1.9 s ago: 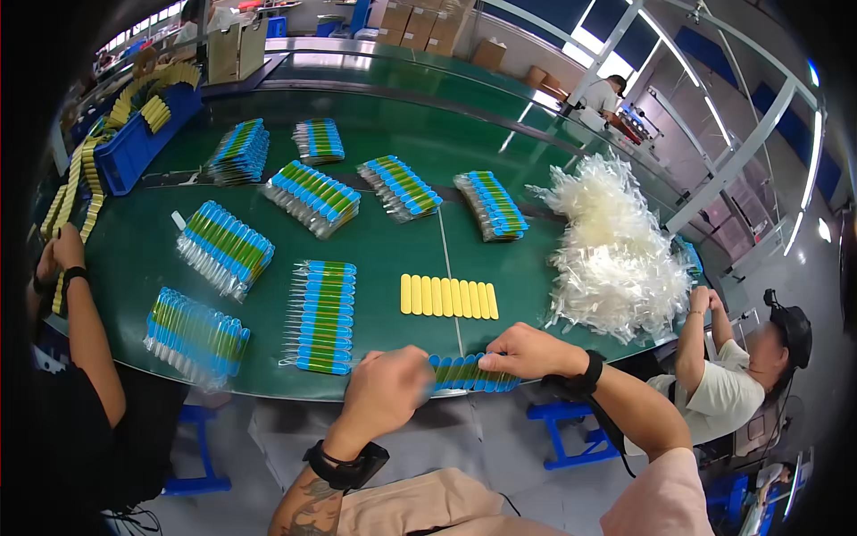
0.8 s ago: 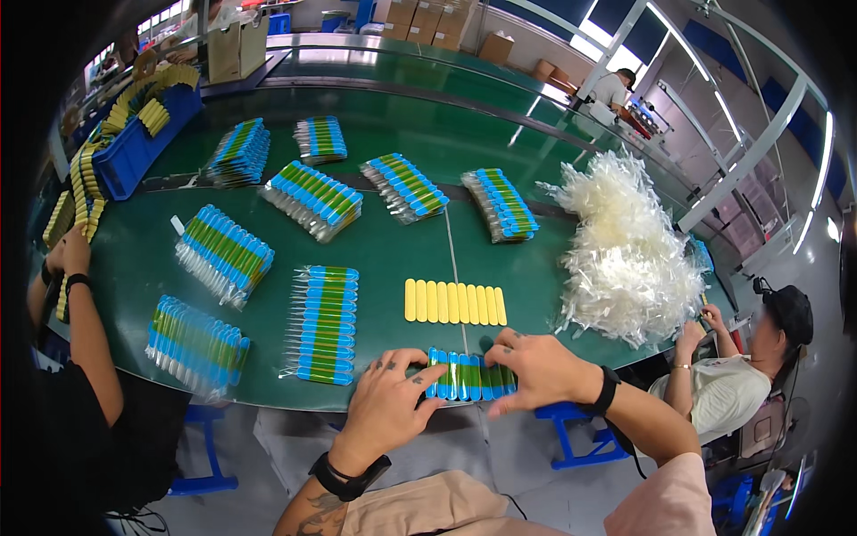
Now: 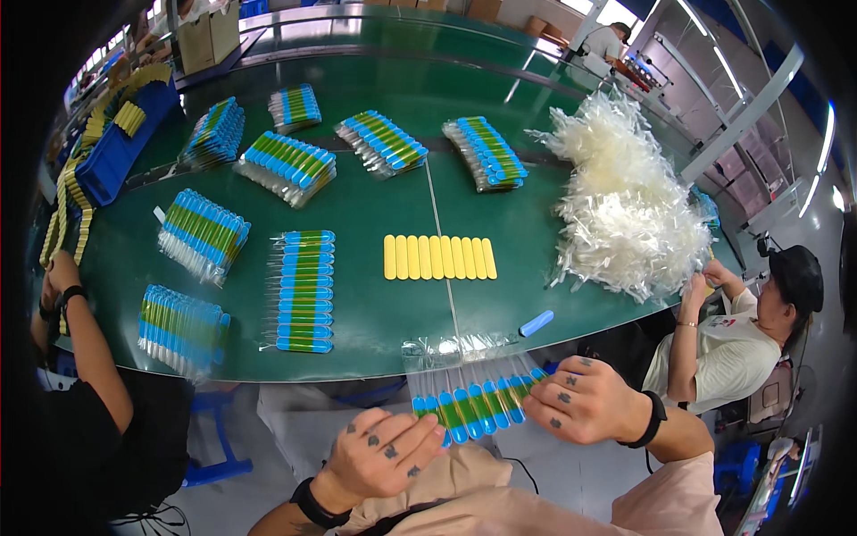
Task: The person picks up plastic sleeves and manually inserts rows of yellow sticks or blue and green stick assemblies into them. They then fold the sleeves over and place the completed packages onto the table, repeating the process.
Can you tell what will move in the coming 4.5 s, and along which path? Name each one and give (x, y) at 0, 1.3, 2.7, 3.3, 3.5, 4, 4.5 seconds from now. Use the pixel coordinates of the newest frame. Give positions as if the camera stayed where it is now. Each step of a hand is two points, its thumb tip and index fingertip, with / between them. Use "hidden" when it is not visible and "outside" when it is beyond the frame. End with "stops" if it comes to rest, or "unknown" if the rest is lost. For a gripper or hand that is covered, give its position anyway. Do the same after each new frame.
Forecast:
row of yellow-backed blue and green sticks: (475, 402) (443, 258) stops
row of yellow-backed blue and green sticks: (305, 291) (305, 291) (305, 291) (305, 291) (305, 291) (308, 291) (261, 247)
clear plastic film strip: (462, 348) (462, 348) (706, 226) hidden hidden hidden hidden
left hand: (436, 447)/(435, 433) (415, 296)/(412, 235) (410, 343)/(415, 323) (423, 360)/(415, 339) (336, 365)/(324, 339) (299, 348)/(297, 330) (234, 276)/(239, 273)
right hand: (541, 407)/(540, 403) (494, 297)/(493, 249) (716, 204)/(716, 215) (572, 287)/(580, 264) (468, 393)/(461, 346) (348, 398)/(337, 341) (346, 396)/(340, 352)

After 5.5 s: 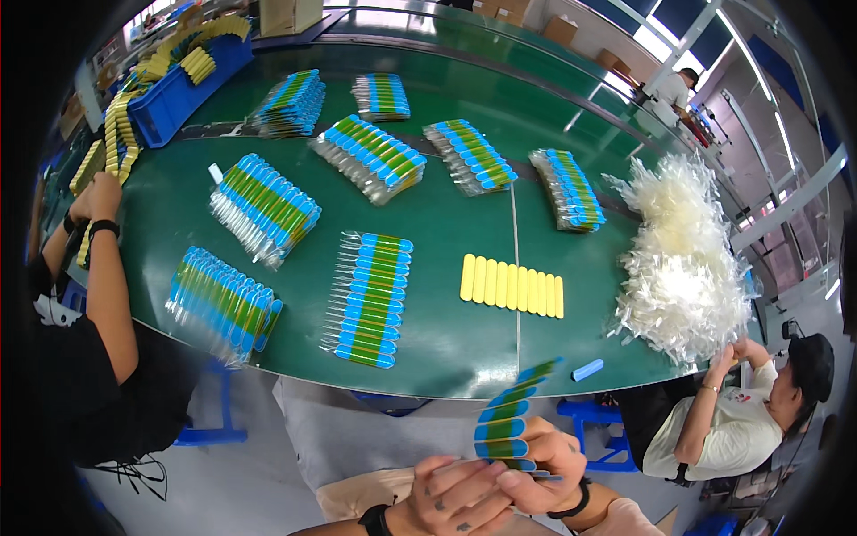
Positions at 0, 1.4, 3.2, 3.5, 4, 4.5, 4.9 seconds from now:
row of yellow-backed blue and green sticks: (506, 426) (512, 401) (486, 367) (481, 354) (476, 367) (473, 358) (470, 351)
left hand: (505, 515)/(499, 489) (454, 438)/(468, 401) (468, 361)/(465, 351) (468, 360)/(462, 358) (473, 367)/(461, 363) (467, 358)/(463, 331) (472, 359)/(468, 336)
right hand: (485, 479)/(506, 457) (583, 383)/(587, 364) (493, 381)/(496, 361) (477, 371)/(479, 359) (471, 379)/(481, 367) (468, 371)/(468, 361) (466, 375)/(471, 359)

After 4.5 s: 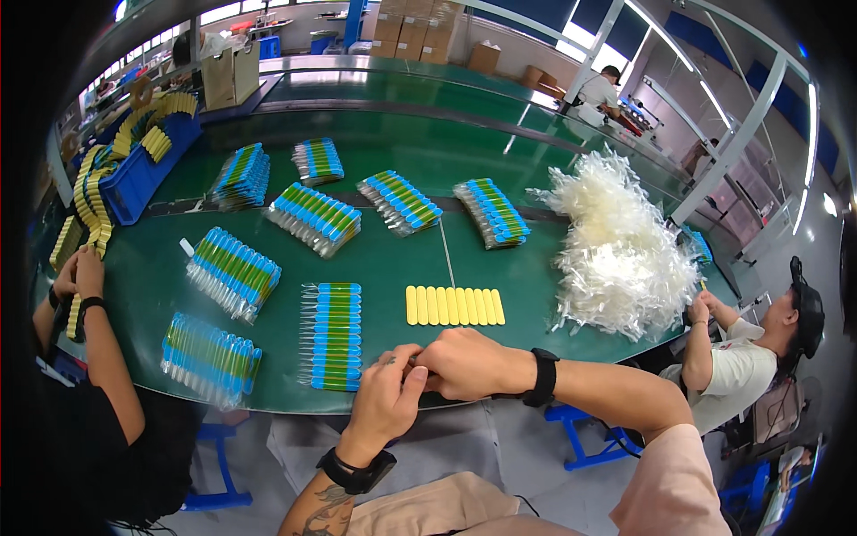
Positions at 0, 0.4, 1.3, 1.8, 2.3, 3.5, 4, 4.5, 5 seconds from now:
row of yellow-backed blue and green sticks: (433, 370) (429, 365) (449, 382) (452, 372) (458, 377) stops
left hand: (425, 369)/(419, 348) (430, 369)/(424, 352) (428, 372)/(421, 377) (429, 372)/(421, 379) (432, 373)/(424, 380) (427, 376)/(417, 386) stops
right hand: (431, 382)/(430, 375) (430, 386)/(432, 372) (448, 396)/(456, 378) (456, 389)/(465, 371) (468, 387)/(485, 369) (511, 389)/(511, 371) (511, 385)/(515, 372) (521, 377)/(517, 368) (522, 378)/(515, 366)

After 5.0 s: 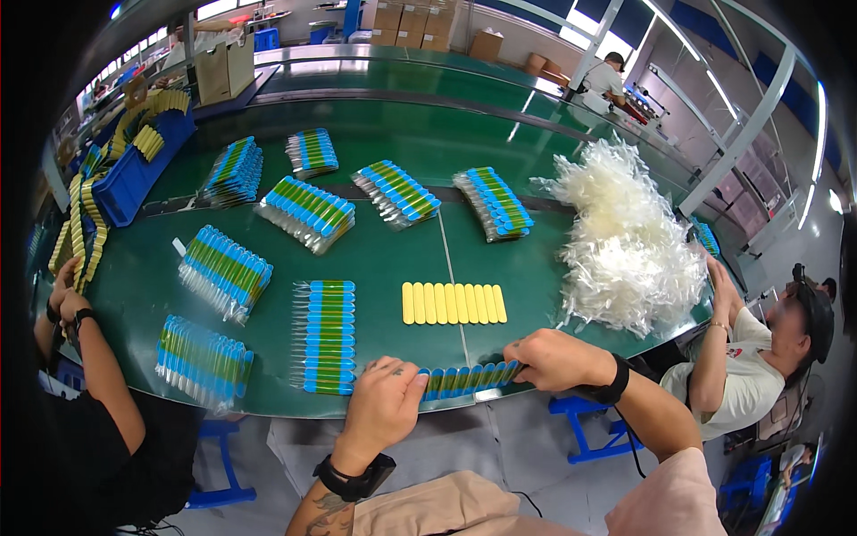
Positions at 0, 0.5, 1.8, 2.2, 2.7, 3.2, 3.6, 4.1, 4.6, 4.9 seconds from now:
row of yellow-backed blue and green sticks: (461, 381) (465, 382) (466, 374) (475, 412) (469, 367) (455, 306) stops
clear plastic film strip: hidden hidden hidden (467, 381) (467, 381) (467, 381) (467, 381) (554, 338) (636, 287) (676, 258)
left hand: (423, 377)/(413, 385) (427, 378)/(420, 382) (434, 401)/(439, 375) (442, 439)/(444, 429) (430, 366)/(422, 350) (420, 326)/(410, 281) (415, 328)/(408, 269) (436, 365)/(431, 336) (416, 354)/(426, 336) (441, 375)/(440, 355)
right hand: (523, 378)/(516, 365) (513, 383)/(507, 366) (509, 384)/(497, 356) (532, 410)/(532, 407) (518, 356)/(515, 343) (493, 323)/(499, 279) (492, 330)/(491, 278) (423, 410)/(422, 376) (450, 377)/(457, 377) (701, 230)/(694, 238)

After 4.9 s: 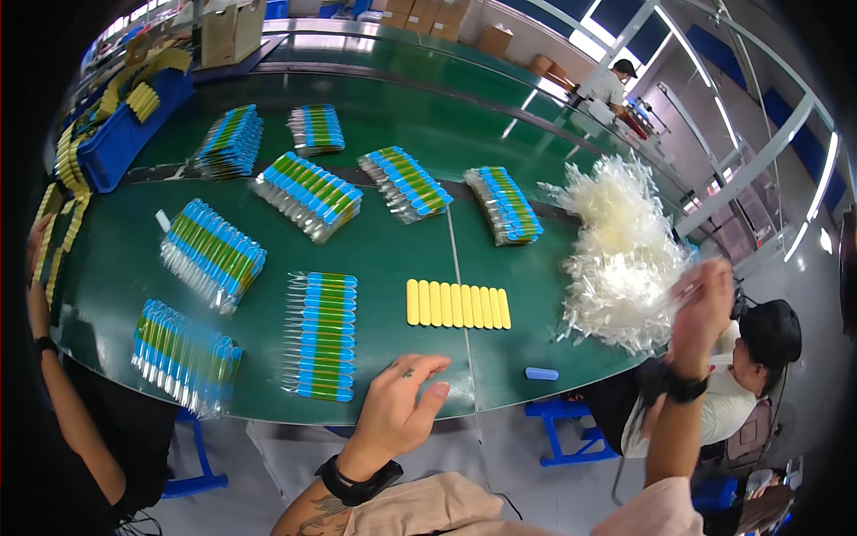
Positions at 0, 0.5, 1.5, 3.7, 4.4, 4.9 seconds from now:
row of yellow-backed blue and green sticks: (327, 336) (327, 336) (326, 335) (464, 481) (501, 481) (504, 455)
small blue stick tool: (541, 374) (541, 374) (541, 374) (541, 372) (562, 355) (562, 355)
left hand: (448, 385)/(445, 363) (456, 394)/(452, 376) (326, 386)/(324, 374) (465, 510)/(460, 491) (486, 505)/(482, 495) (449, 478)/(458, 467)
right hand: (712, 264)/(704, 269) (599, 291)/(614, 288) (369, 427)/(364, 382) (540, 418)/(539, 383) (520, 486)/(508, 476) (538, 454)/(531, 448)

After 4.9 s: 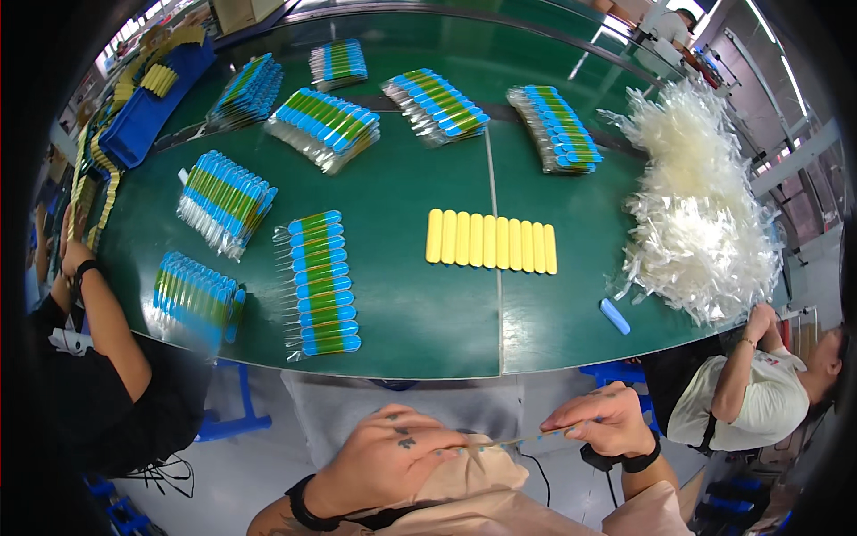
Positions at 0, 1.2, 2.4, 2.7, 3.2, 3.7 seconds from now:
row of yellow-backed blue and green sticks: (509, 441) (515, 377) (525, 374) (433, 325) (445, 310) hidden
small blue stick tool: (615, 316) (601, 316) (617, 309) (590, 299) stops
left hand: (447, 453)/(459, 442) (447, 391)/(458, 376) (456, 388)/(474, 356) (422, 296)/(413, 307) (403, 270)/(392, 289) (410, 285)/(402, 280)
right hand: (564, 436)/(558, 428) (606, 322)/(615, 311) (594, 326)/(599, 306) (456, 352)/(466, 319) (425, 307)/(427, 291) (405, 301)/(412, 284)

